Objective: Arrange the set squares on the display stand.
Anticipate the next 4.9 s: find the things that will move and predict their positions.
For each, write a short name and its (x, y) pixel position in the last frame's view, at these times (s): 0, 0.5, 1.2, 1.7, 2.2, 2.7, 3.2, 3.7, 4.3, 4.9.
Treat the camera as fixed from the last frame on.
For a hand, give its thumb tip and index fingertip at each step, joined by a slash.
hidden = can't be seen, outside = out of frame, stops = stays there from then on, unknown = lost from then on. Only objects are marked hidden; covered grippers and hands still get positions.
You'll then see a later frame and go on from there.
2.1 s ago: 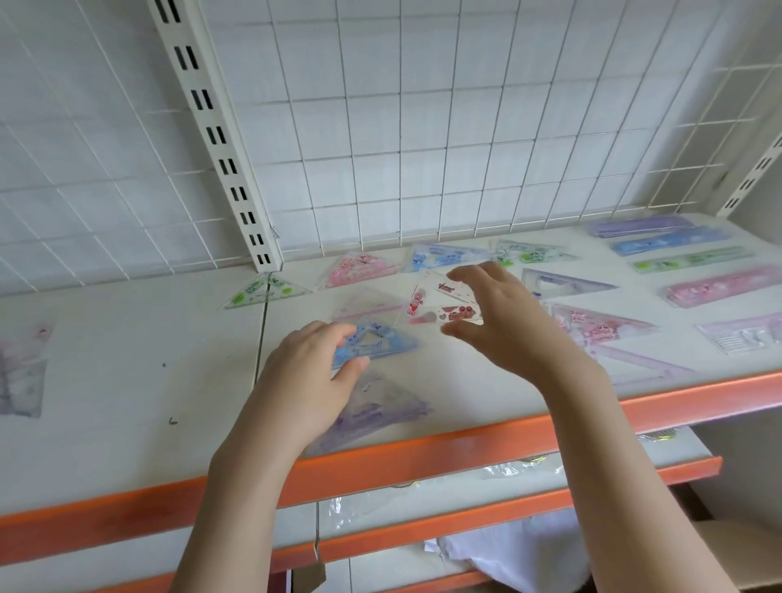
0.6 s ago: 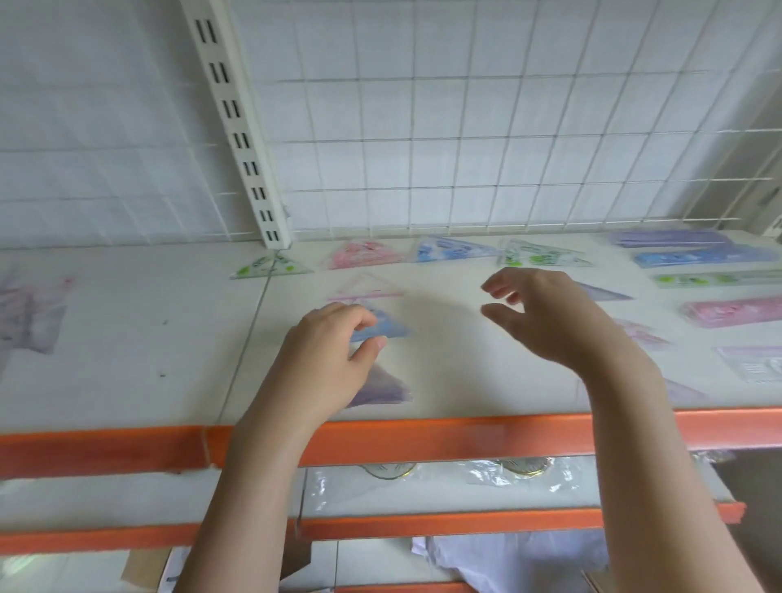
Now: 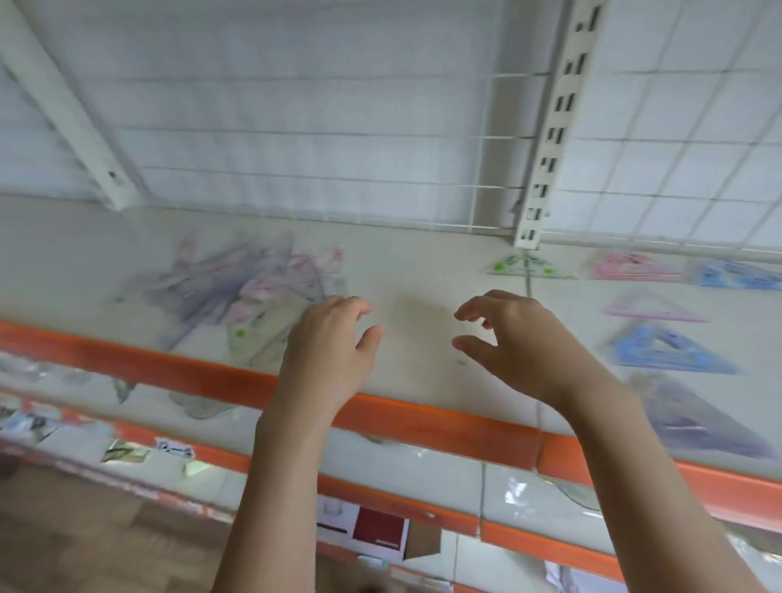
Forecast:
clear lilac-tinted set square: hidden (311, 332) (316, 327) (285, 299) (187, 288) (245, 303) (423, 300) (629, 328) (607, 338) (650, 397)
clear lilac-tinted set square: hidden (309, 290) (309, 290) (309, 290) (316, 290) (298, 274) (482, 294) (778, 388) outside outside
left hand: (377, 323)/(366, 304) (316, 349)/(276, 309) (332, 346)/(288, 321) (286, 296)/(267, 307) (197, 283)/(186, 281) (223, 272)/(209, 237) (404, 284)/(397, 259) (622, 292)/(645, 287) (600, 332)/(610, 332) (657, 386)/(664, 383)
right hand: (451, 332)/(449, 310) (359, 332)/(360, 306) (349, 321)/(352, 293) (341, 308)/(346, 287) (269, 291)/(324, 282) (324, 279)/(324, 251) (504, 284)/(508, 250) (721, 354)/(759, 345) (699, 392)/(687, 361) (771, 357)/(742, 348)

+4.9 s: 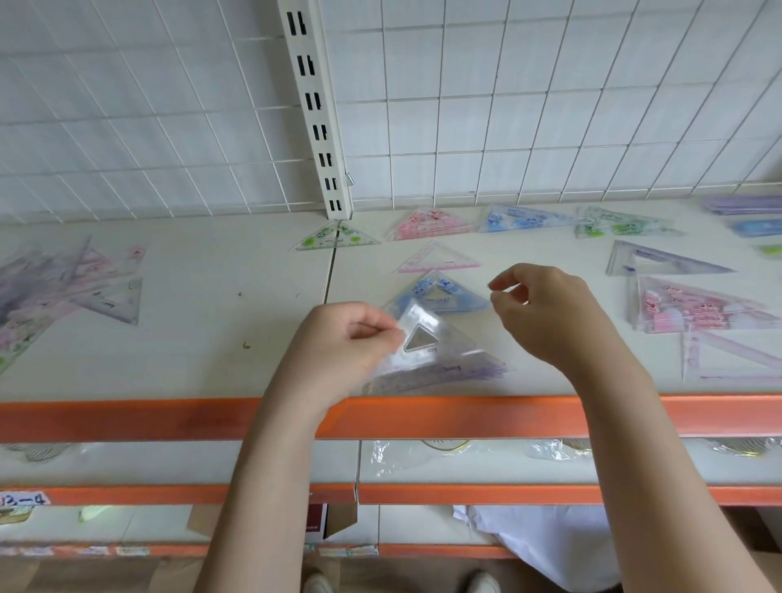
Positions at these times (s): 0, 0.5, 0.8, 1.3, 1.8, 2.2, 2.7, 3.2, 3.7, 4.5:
clear lilac-tinted set square: (422, 342) (449, 356) (449, 356) (449, 356) (449, 356) (449, 356) (449, 356) hidden hidden hidden
clear set square with purple edge: (115, 301) (115, 301) (115, 301) (115, 301) (117, 303) (126, 282) (143, 283) (262, 277) (431, 358) (431, 358)
small pink patterned set square: hidden hidden hidden hidden (20, 311) (48, 311) (68, 312) (144, 277) (303, 266) (429, 200)
left hand: (400, 333)/(402, 329) (274, 305)/(265, 294) (153, 320)/(143, 312) outside/(2, 328) (2, 315)/(5, 307) (58, 315)/(29, 297) (69, 324)/(46, 300) (139, 270)/(122, 267) (262, 247)/(274, 241) (418, 186)/(415, 181)
right hand: (499, 289)/(487, 284) (385, 277)/(388, 265) (225, 296)/(234, 277) (96, 300)/(130, 275) (96, 310)/(144, 272) (129, 275)/(129, 267) (151, 270)/(146, 270) (277, 259)/(264, 253) (423, 319)/(410, 315) (484, 273)/(484, 274)

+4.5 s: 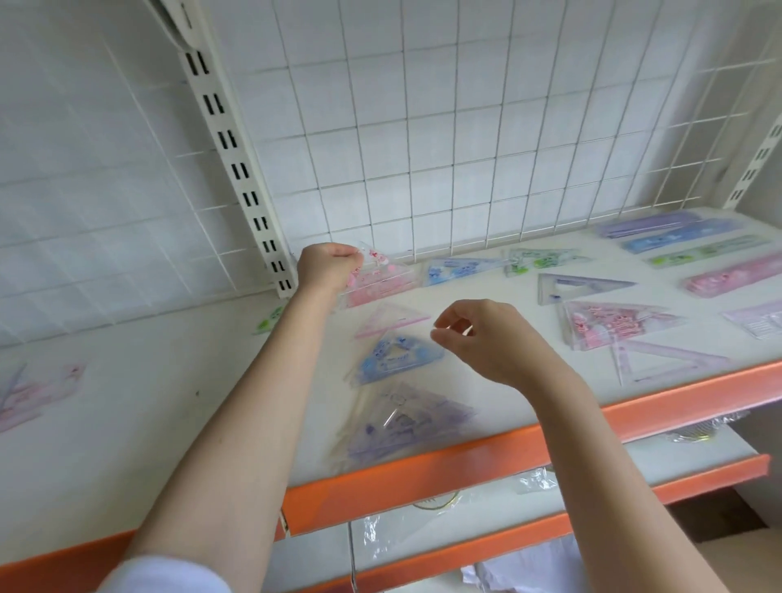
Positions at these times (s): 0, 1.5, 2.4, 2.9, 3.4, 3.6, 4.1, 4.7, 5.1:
small pink patterned set square: (373, 267) (378, 285) stops
clear set square with red cartoon print: (59, 383) (59, 383) (87, 378) (109, 380) (139, 365) (173, 362) (253, 378) (475, 333) (599, 329)
long clear set square with purple markings: hidden hidden outside outside (9, 414) outside (122, 361) (363, 266) (521, 284)
left hand: (361, 256)/(357, 251) outside outside (33, 381)/(1, 383) (37, 384)/(16, 391) (13, 363)/(13, 357) (107, 314)/(89, 286) (362, 283)/(360, 245) (526, 300)/(509, 266)
right hand: (434, 326)/(435, 327) (58, 406)/(63, 366) (71, 398)/(87, 390) (114, 392)/(105, 379) (142, 358)/(141, 355) (175, 364)/(179, 294) (258, 383)/(254, 295) (482, 292)/(480, 284) (613, 289)/(621, 254)

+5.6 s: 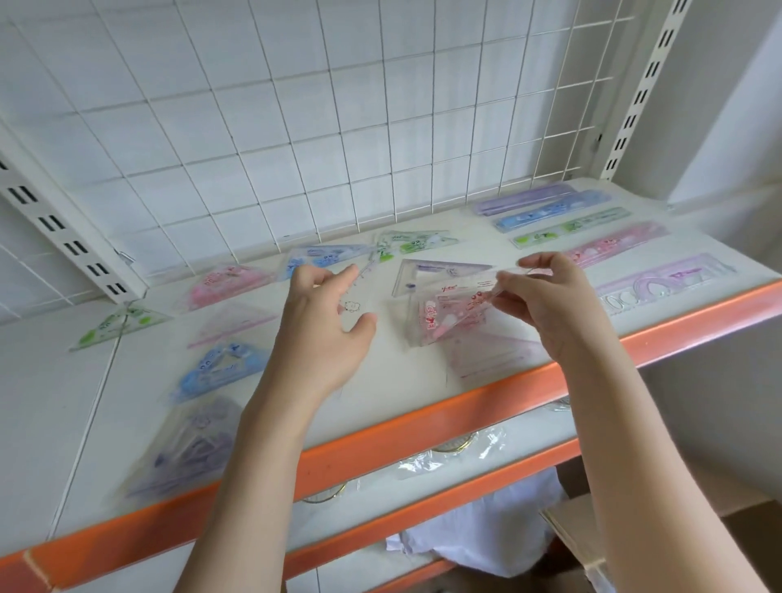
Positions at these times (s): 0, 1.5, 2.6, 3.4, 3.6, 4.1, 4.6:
clear set square with red cartoon print: (452, 306) (503, 304) stops
long clear set square with purple markings: (364, 284) (470, 266) stops
left hand: (371, 305)/(353, 252) (346, 291)/(346, 267) outside outside outside outside outside
right hand: (499, 276)/(519, 263) (365, 286)/(375, 277) outside outside outside outside outside

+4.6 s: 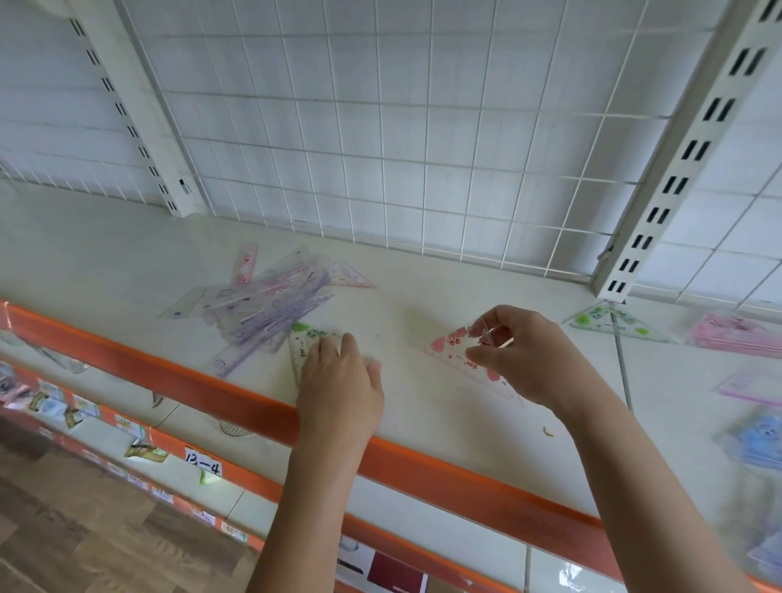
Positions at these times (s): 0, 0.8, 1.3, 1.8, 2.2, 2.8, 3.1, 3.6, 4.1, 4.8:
set square with pink hearts: (470, 356) (554, 369) (579, 371) (577, 377) (572, 380) (672, 371) (733, 383) (772, 385) (732, 322) (730, 334)
set square with green dots: (310, 345) (481, 384) (483, 405) (478, 401) (475, 405) (554, 331) (636, 313) (606, 321) stops
left hand: (372, 352)/(345, 334) (496, 381)/(483, 342) (486, 441)/(497, 374) (482, 440)/(483, 369) (472, 438)/(466, 376) (537, 307)/(542, 303) (617, 287)/(622, 284) (610, 295)/(599, 288) (651, 306)/(638, 301) (514, 309)/(513, 311)
right hand: (469, 345)/(466, 335) (555, 359)/(554, 348) (591, 364)/(590, 353) (592, 371)/(595, 363) (589, 375)/(590, 366) (710, 372)/(714, 363) outside outside outside (594, 297)/(591, 287)

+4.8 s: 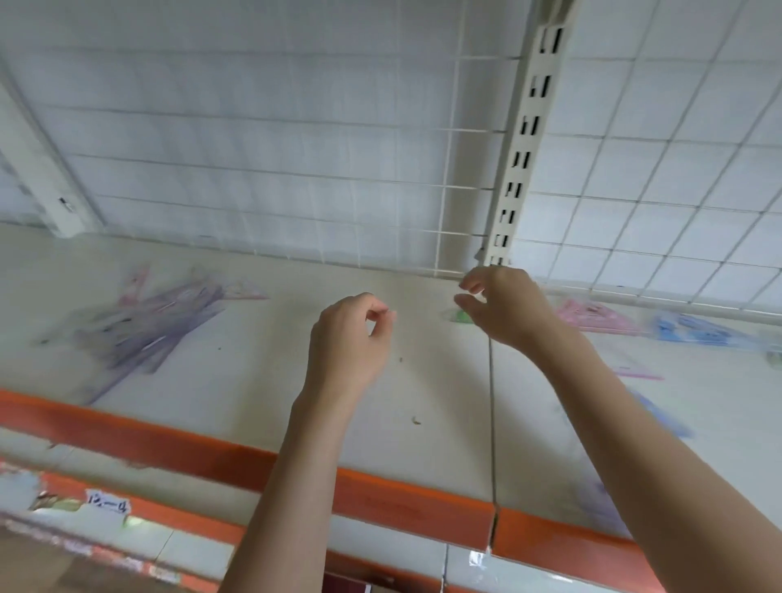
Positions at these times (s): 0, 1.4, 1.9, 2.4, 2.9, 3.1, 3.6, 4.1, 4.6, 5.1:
long clear set square: hidden hidden (115, 321) (173, 301) (383, 285) (467, 304) (611, 341) (708, 362) (774, 366) outside
long clear set square with purple markings: hidden hidden (183, 335) (218, 332) (438, 328) (544, 340) (710, 366) outside outside outside
left hand: (384, 309)/(386, 311) (127, 308)/(135, 323) (66, 353)/(99, 303) (130, 328)/(165, 285) (360, 293)/(367, 283) (438, 303)/(452, 281) (618, 379)/(587, 309) (707, 383)/(692, 317) (779, 397)/(744, 320) outside
right hand: (459, 292)/(461, 284) (237, 306)/(242, 300) (172, 347)/(192, 308) (236, 336)/(241, 310) (464, 353)/(472, 327) (574, 372)/(590, 352) (755, 406)/(763, 373) outside outside outside

